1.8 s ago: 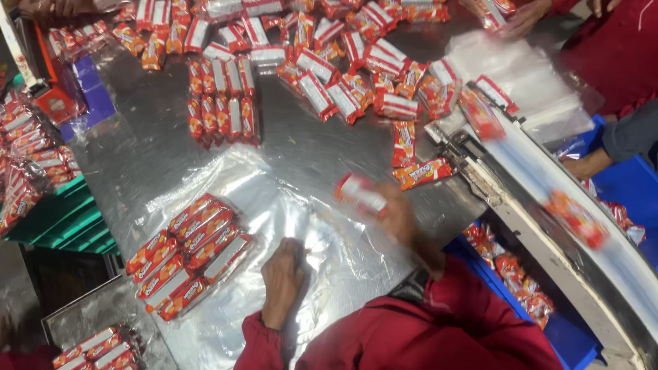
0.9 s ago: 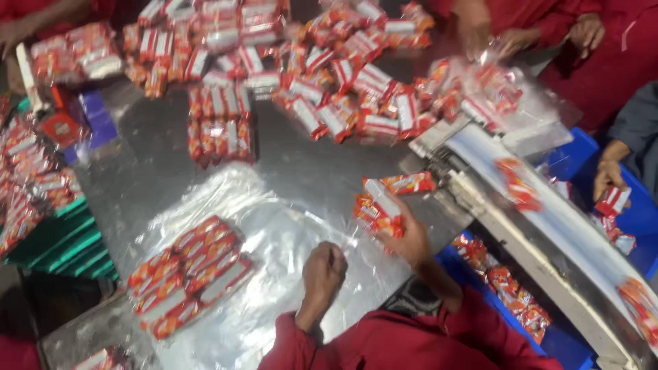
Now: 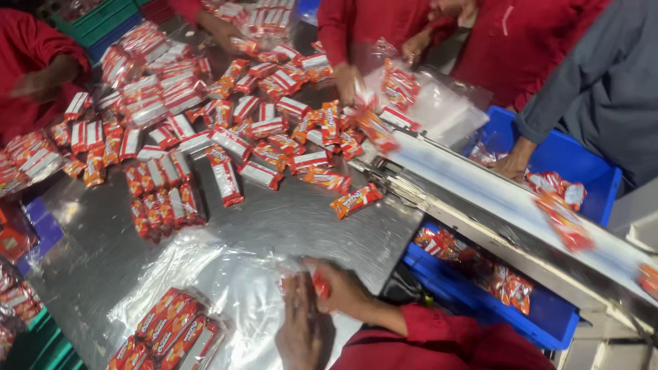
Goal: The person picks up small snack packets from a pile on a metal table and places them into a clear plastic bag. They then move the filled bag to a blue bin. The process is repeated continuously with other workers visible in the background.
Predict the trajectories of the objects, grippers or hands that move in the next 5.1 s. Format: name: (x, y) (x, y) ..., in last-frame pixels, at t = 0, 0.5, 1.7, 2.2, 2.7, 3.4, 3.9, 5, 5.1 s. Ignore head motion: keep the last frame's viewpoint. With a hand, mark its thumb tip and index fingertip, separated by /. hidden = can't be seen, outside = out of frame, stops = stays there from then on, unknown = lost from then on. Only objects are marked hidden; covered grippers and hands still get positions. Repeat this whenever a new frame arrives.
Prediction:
clear plastic bag: (293, 288) (314, 245) (328, 232) (282, 235) (298, 237) (287, 228) (294, 226) (286, 226) (286, 222)
bunch of red snack packets: (308, 283) (313, 241) (279, 207) stops
bunch of red snack packets: hidden hidden (352, 254) (271, 234) stops
bunch of red snack packets: hidden hidden hidden hidden (385, 215) (282, 130) (359, 261) (325, 221) (325, 221)
left hand: (315, 310)/(301, 275) (326, 284)/(324, 267) (342, 275)/(322, 242) (333, 284)/(326, 242) (314, 277)/(309, 249) (316, 279)/(302, 244) (323, 274)/(307, 237) (334, 286)/(322, 247) (335, 284)/(326, 248)
right hand: (322, 297)/(312, 263) (326, 262)/(339, 239) (345, 262)/(350, 233) (307, 267)/(302, 251) (380, 232)/(385, 217) (290, 162)/(272, 125) (376, 258)/(360, 234) (260, 152)/(254, 138) (254, 170)/(248, 152)

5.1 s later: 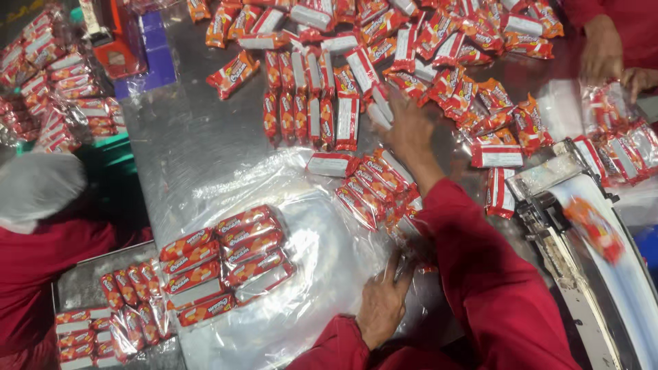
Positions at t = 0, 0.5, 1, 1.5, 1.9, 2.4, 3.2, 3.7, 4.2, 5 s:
clear plastic bag: (391, 209) (378, 208) (400, 215) (411, 221) (395, 213) (359, 106) stops
bunch of red snack packets: (386, 179) (386, 179) (386, 179) (386, 179) (401, 184) hidden hidden hidden hidden hidden
bunch of red snack packets: (378, 107) (351, 80) (466, 129) (412, 260) (388, 235) hidden hidden hidden hidden hidden
bunch of red snack packets: hidden hidden hidden hidden hidden hidden (510, 207) (462, 221) (631, 332) (452, 283)
left hand: (397, 297)/(413, 260) (404, 293)/(420, 274) (404, 286)/(415, 263) (414, 305)/(427, 258) (414, 285)/(455, 259) (354, 312)/(347, 286) (367, 310)/(371, 295) (369, 316)/(369, 304) (354, 293)/(347, 290) (380, 254)/(377, 250)
right hand: (380, 126)/(388, 103) (338, 118)/(352, 80) (462, 160)/(482, 121) (423, 291)/(432, 263) (406, 254)/(407, 244) (386, 176)/(391, 160) (480, 224)/(497, 208) (443, 232)/(449, 207) (551, 319)/(584, 298) (408, 296)/(434, 261)

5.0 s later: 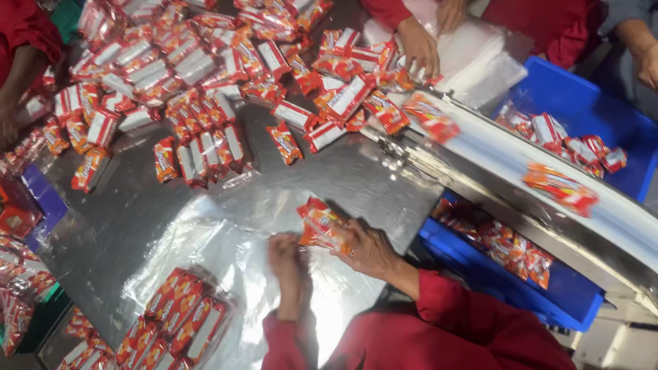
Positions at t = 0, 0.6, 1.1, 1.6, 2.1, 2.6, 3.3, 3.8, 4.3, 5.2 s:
clear plastic bag: (300, 262) (317, 237) (329, 199) (341, 201) (345, 202) (294, 205) (316, 211) (327, 212) (328, 207) (339, 205)
bunch of red snack packets: (325, 226) (304, 240) (302, 186) stops
bunch of red snack packets: hidden hidden (548, 190) (473, 128) (361, 219) (285, 216) stops
bunch of red snack packets: hidden hidden hidden hidden hidden hidden (397, 114) (294, 90) (371, 256) (331, 213)
left hand: (293, 237)/(289, 236) (333, 279)/(331, 236) (347, 246)/(347, 222) (357, 245)/(355, 223) (357, 250)/(347, 210) (340, 259)/(334, 216) (351, 268)/(341, 222) (352, 278)/(339, 232) (352, 260)/(328, 218) (348, 273)/(349, 254)
right hand: (327, 255)/(327, 217) (338, 259)/(324, 237) (379, 212)/(382, 201) (464, 158)/(479, 127) (368, 251)/(375, 209) (356, 263)/(340, 248) (387, 124)/(403, 97) (296, 123)/(290, 87) (390, 247)/(372, 216) (363, 183)/(372, 166)

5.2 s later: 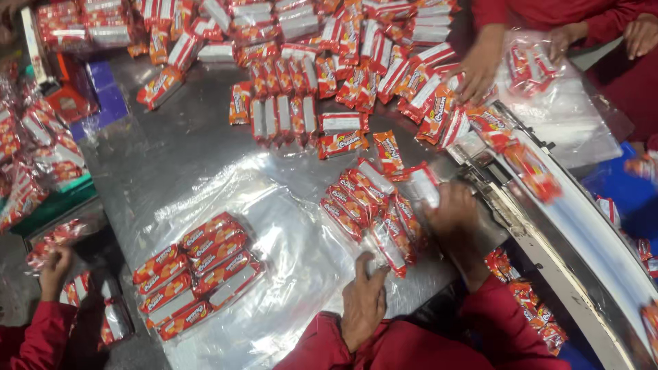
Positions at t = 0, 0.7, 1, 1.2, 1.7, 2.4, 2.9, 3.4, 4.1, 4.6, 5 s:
clear plastic bag: (375, 216) (373, 214) (369, 211) (367, 209) (370, 215) (265, 47) (265, 47) (265, 47) hidden hidden hidden
bunch of red snack packets: (366, 186) (366, 186) (366, 186) (366, 186) (367, 201) hidden hidden hidden hidden hidden hidden
bunch of red snack packets: (397, 234) (397, 234) (397, 234) (397, 234) (416, 241) hidden hidden hidden hidden hidden hidden
bunch of red snack packets: (422, 186) (399, 108) (406, 276) (386, 256) (394, 257) hidden hidden hidden hidden hidden hidden
clear plastic bag: hidden hidden hidden hidden hidden hidden hidden hidden (310, 266) (336, 256) (361, 251)
bunch of red snack packets: hidden hidden hidden hidden (302, 136) (270, 107) (326, 153) (392, 185) (342, 239) (340, 255) (368, 250)
left hand: (379, 288)/(386, 270) (378, 294)/(398, 268) (375, 282)/(375, 240) (388, 295)/(394, 248) (402, 274)/(428, 256) (323, 266)/(318, 255) (331, 273)/(333, 267) (338, 273)/(340, 267) (297, 260)/(301, 254) (344, 295)/(346, 253) (380, 316)/(402, 276)
right hand: (422, 206)/(437, 193) (393, 132)/(404, 99) (411, 278)/(412, 253) (396, 278)/(408, 245) (407, 273)/(420, 243) (277, 121)/(262, 92) (327, 173)/(332, 145) (391, 214)/(393, 166) (338, 269)/(352, 227) (342, 286)/(335, 252) (365, 265)/(360, 235)

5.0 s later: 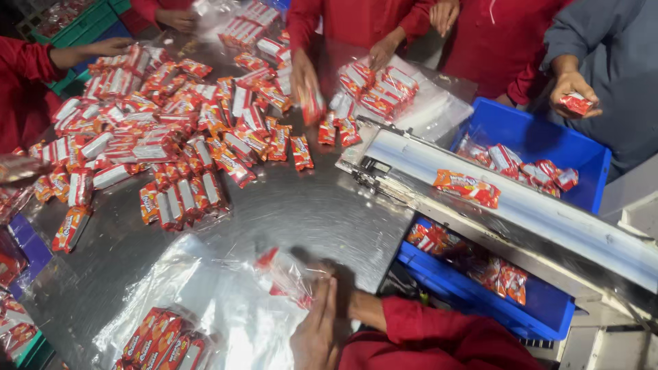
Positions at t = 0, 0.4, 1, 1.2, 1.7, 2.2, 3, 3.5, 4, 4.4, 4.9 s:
clear plastic bag: (291, 277) (300, 244) (311, 229) (303, 235) (302, 224) (305, 228) (258, 257) (225, 253) (235, 240) (223, 240) (231, 239)
bunch of red snack packets: (285, 275) (285, 234) (297, 219) (297, 219) (297, 219) (297, 219) (262, 232) (250, 219) stops
bunch of red snack packets: (467, 188) (467, 188) (438, 174) (377, 139) (344, 156) (329, 254) (275, 265) (240, 248) stops
bunch of red snack packets: hidden hidden hidden hidden hidden hidden hidden hidden (212, 124) (211, 120) (179, 106)
left hand: (331, 329)/(329, 283) (311, 283)/(301, 275) (317, 279)/(321, 270) (320, 278)/(318, 267) (329, 287)/(330, 258) (339, 291)/(325, 251) (318, 305)/(298, 265) (286, 301)/(272, 282) (299, 288)/(284, 263) (294, 287)/(286, 266) (299, 280)/(293, 264)
right hand: (300, 289)/(291, 263) (291, 260)/(313, 234) (435, 186)/(434, 159) (369, 146)/(383, 129) (352, 171)/(358, 148) (345, 278)/(342, 244) (323, 279)/(321, 273) (300, 284)/(281, 274) (231, 141)/(231, 120) (224, 124)/(226, 108) (205, 123)/(196, 98)

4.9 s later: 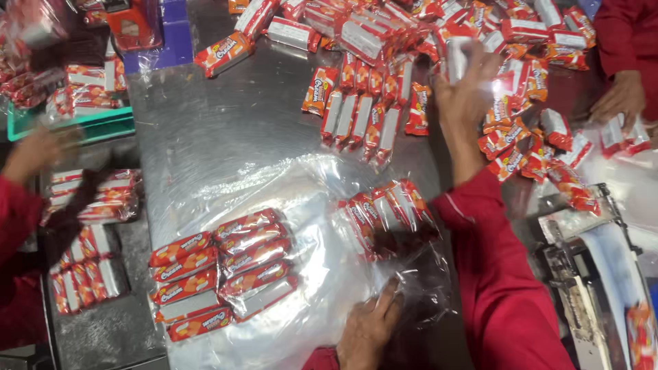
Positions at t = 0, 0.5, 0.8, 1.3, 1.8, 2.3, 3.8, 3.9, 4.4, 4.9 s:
clear plastic bag: (399, 247) (395, 255) (404, 256) (407, 269) (433, 274) (453, 286) (355, 168) stops
bunch of red snack packets: (460, 57) (456, 185) outside (483, 328) (519, 330) (519, 330) hidden hidden hidden hidden
bunch of red snack packets: hidden hidden hidden hidden (629, 261) (455, 347) hidden hidden hidden hidden
bunch of red snack packets: hidden hidden hidden hidden hidden hidden (642, 296) outside (617, 266) (502, 298)
left hand: (393, 311)/(399, 292) (388, 308)/(398, 298) (391, 322)/(409, 279) (421, 343)/(430, 311) (415, 352)/(446, 330) (426, 334)/(438, 301) (387, 337)/(389, 326) (385, 342)/(385, 325) (370, 336)/(368, 329) (358, 322)/(363, 313)
right hand: (435, 81)/(462, 52) (442, 200)/(458, 164) (484, 355)/(464, 312) (438, 311)/(462, 287) (608, 268)/(638, 265) outside/(471, 336) (619, 309)/(657, 299) (629, 315)/outside (576, 294)/(642, 267) (482, 321)/(513, 292)

